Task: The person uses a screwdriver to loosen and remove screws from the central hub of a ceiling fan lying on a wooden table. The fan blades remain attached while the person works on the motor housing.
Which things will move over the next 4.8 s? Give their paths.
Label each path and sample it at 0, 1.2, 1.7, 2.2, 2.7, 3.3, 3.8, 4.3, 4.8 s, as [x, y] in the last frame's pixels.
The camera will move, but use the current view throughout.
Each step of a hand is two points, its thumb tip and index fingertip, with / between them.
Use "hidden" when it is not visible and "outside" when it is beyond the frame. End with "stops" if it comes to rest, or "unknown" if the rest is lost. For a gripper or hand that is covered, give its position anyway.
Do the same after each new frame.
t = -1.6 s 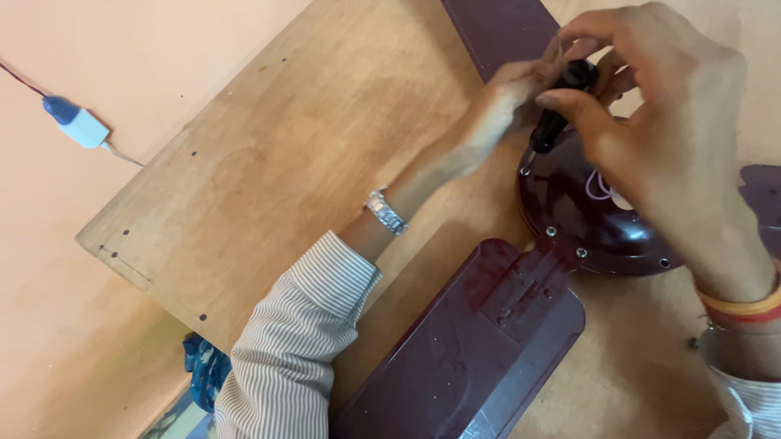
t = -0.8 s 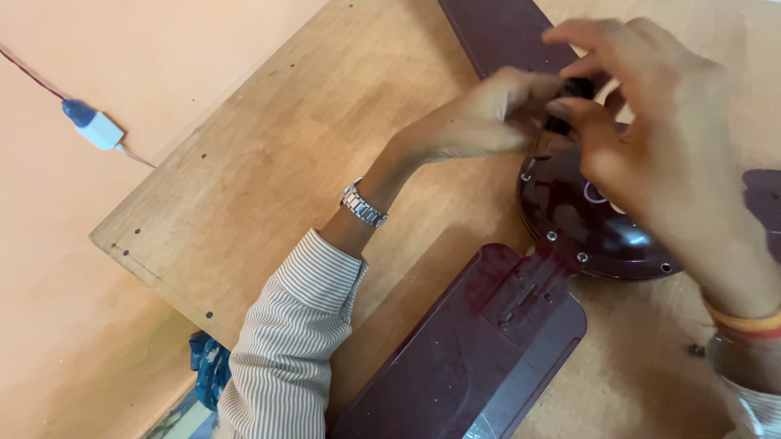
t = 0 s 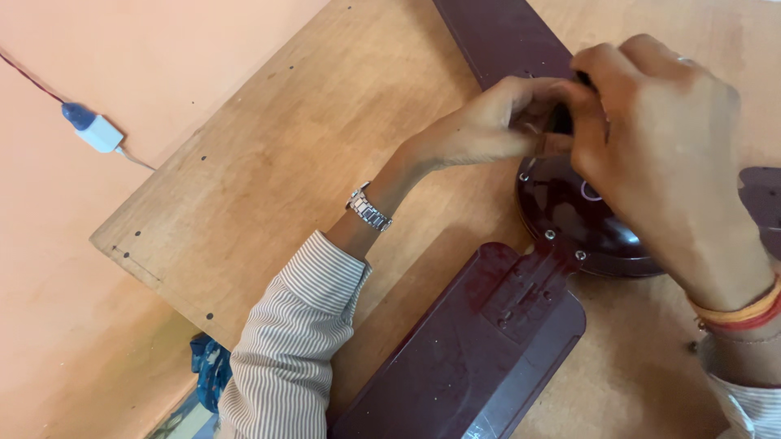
left hand: [565, 141]/[589, 110] [560, 144]/[590, 118] [561, 137]/[587, 120] [557, 149]/[579, 118] [576, 159]/[594, 142] [570, 136]/[589, 119] [564, 143]/[590, 124] [557, 154]/[575, 135] [567, 147]/[589, 125]
right hand: [558, 92]/[574, 72] [577, 120]/[557, 81] [554, 111]/[583, 51] [558, 103]/[588, 66] [569, 104]/[591, 51] [581, 104]/[567, 66] [576, 107]/[567, 42] [571, 112]/[565, 71] [568, 96]/[598, 58]

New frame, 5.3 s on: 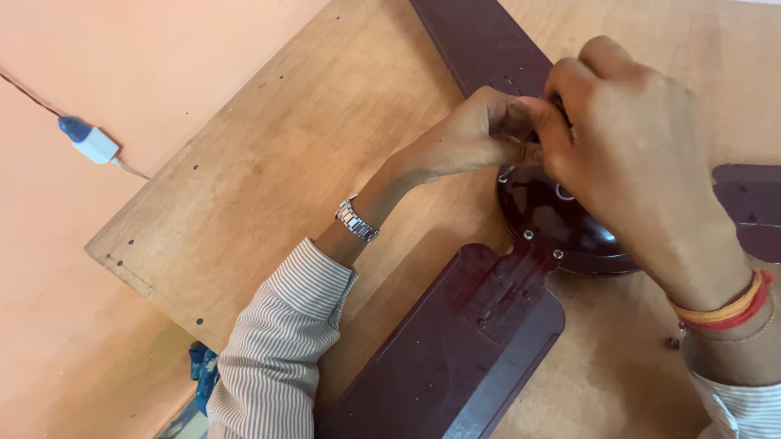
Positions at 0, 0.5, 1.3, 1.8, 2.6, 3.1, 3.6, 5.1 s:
black-handled screwdriver: [547, 124] [541, 124] [541, 121] [534, 124] [535, 126] [534, 123] [613, 133] [750, 146]
left hand: [540, 154]/[565, 132] [545, 154]/[560, 137] [545, 153]/[552, 137] [539, 157]/[551, 134] [543, 162]/[552, 139] [532, 164]/[539, 148] [517, 190]/[520, 159] [513, 158]/[487, 166]
right hand: [537, 110]/[555, 87] [540, 110]/[554, 95] [535, 99]/[564, 89] [539, 116]/[547, 92] [540, 116]/[549, 92] [535, 134]/[542, 101] [597, 101]/[623, 115] outside

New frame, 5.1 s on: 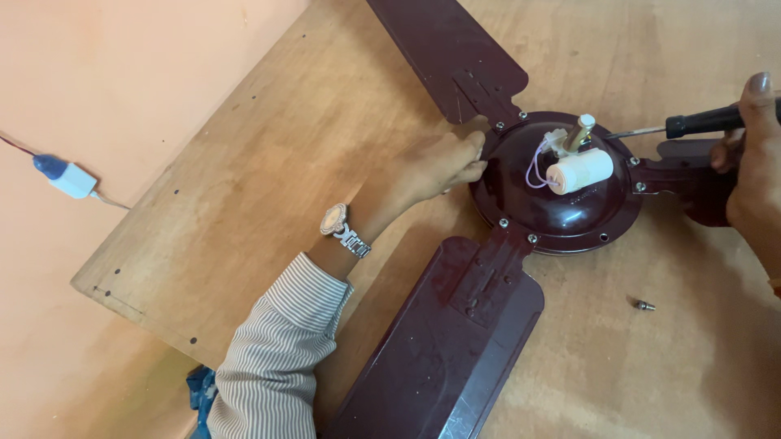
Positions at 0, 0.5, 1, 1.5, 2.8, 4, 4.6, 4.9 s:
black-handled screwdriver: [696, 123] [693, 124] [690, 128] [694, 128] [686, 112] [682, 114] stops
small metal screw: [644, 305] [644, 305] [644, 305] [644, 305] [644, 305] hidden [651, 300] [661, 306]
left hand: [482, 156]/[459, 167] [484, 158]/[468, 161] [484, 175]/[462, 169] [475, 169]/[458, 169] [605, 308]/[630, 295] [604, 313]/[644, 303] [601, 315]/[638, 313] [601, 315]/[644, 312]
right hand: [756, 96]/[730, 134] [752, 103]/[729, 134] [745, 101]/[728, 129] [748, 103]/[731, 130] [725, 81]/[725, 107] [719, 87]/[718, 109] stops

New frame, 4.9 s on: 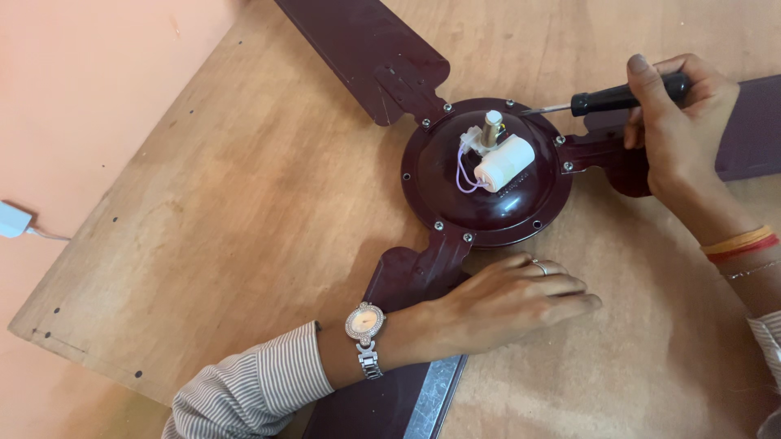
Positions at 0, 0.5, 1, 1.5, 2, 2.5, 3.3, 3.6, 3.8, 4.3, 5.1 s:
black-handled screwdriver: [605, 99] [605, 98] [606, 98] [604, 98] [597, 103] [596, 104] [599, 103] [595, 108] [593, 108] stops
small metal screw: [591, 301] [606, 313] [639, 301] [639, 301] hidden hidden [654, 351] hidden hidden hidden hidden
left hand: [550, 308]/[590, 301] [549, 304]/[595, 295] [554, 311]/[595, 302] [585, 356]/[613, 304] [623, 356]/[661, 299] [593, 341]/[636, 344] [640, 366]/[646, 328] [610, 338]/[631, 318] [592, 314]/[620, 294] [294, 149]/[280, 159] [276, 185]/[261, 184]
right hand: [637, 67]/[640, 91] [635, 64]/[639, 89] [635, 63]/[637, 91] [632, 65]/[637, 91] [627, 72]/[632, 94] [625, 69]/[629, 94] [628, 69]/[633, 94] [625, 74]/[629, 96] [619, 77]/[625, 100] [616, 90]/[606, 131] [597, 104]/[595, 141]

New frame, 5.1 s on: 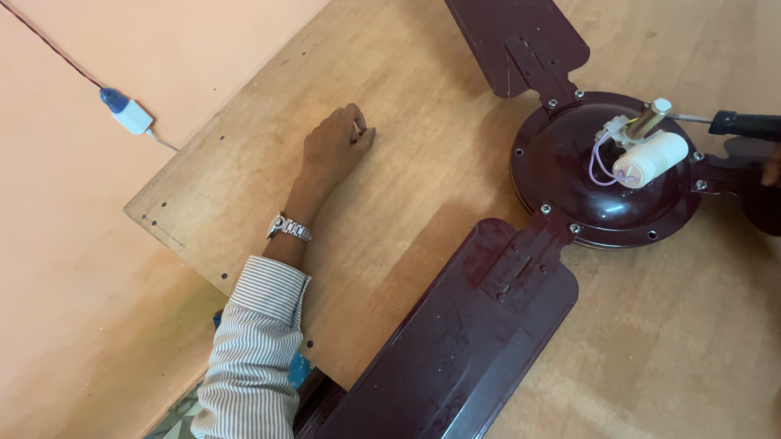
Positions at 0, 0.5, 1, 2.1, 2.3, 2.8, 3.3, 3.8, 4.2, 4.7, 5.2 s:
black-handled screwdriver: [747, 126] [748, 127] [747, 125] [750, 137] [767, 135] outside outside [744, 26] [730, 40] [734, 45] [726, 54]
maroon ceiling fan: [605, 168] [605, 168] [605, 168] [605, 168] [598, 183] [644, 174] [629, 177] stops
left hand: [373, 133]/[359, 129] [375, 134]/[359, 130] [375, 116]/[359, 130] [613, 164]/[571, 99] [698, 146]/[637, 121] [702, 111]/[674, 126] [683, 52]/[652, 82] [660, 88]/[663, 84] [677, 88]/[678, 89] [678, 102]/[677, 92] [679, 105]/[683, 94]
right hand: [762, 116]/[740, 159] [756, 115]/[738, 157] [756, 115]/[739, 156] outside outside outside outside [730, 8]/outside [707, 25]/[765, 16] [714, 23]/[769, 15] [706, 32]/[747, 34]

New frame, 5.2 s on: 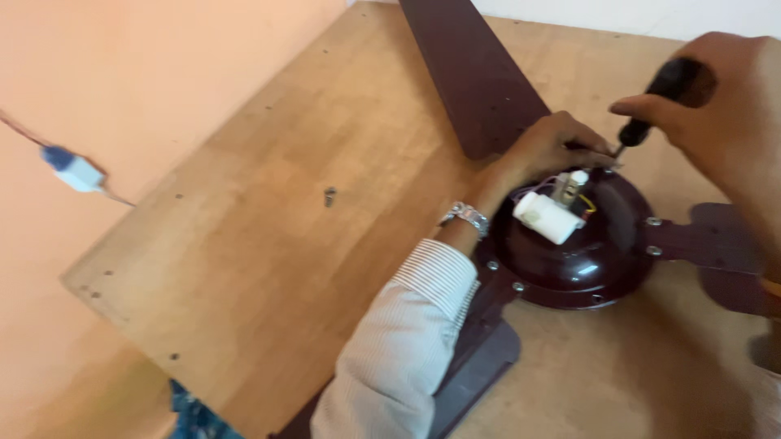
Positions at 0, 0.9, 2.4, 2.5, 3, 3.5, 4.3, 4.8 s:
black-handled screwdriver: [643, 121] [637, 113] [610, 127] [611, 136] [617, 131] [609, 116] [624, 117] [633, 118]
left hand: [610, 162]/[613, 151] [604, 162]/[610, 156] [598, 165]/[614, 155] [600, 163]/[611, 153] [606, 162]/[617, 156] [604, 164]/[607, 161] [613, 167]/[609, 167] [609, 163]/[621, 158]
right hand: [623, 104]/[656, 107] [632, 88]/[649, 79] [616, 110]/[597, 80] [609, 116]/[591, 87] [635, 81]/[642, 72] [608, 92]/[666, 51] [624, 94]/[654, 72] [654, 114]/[627, 77]

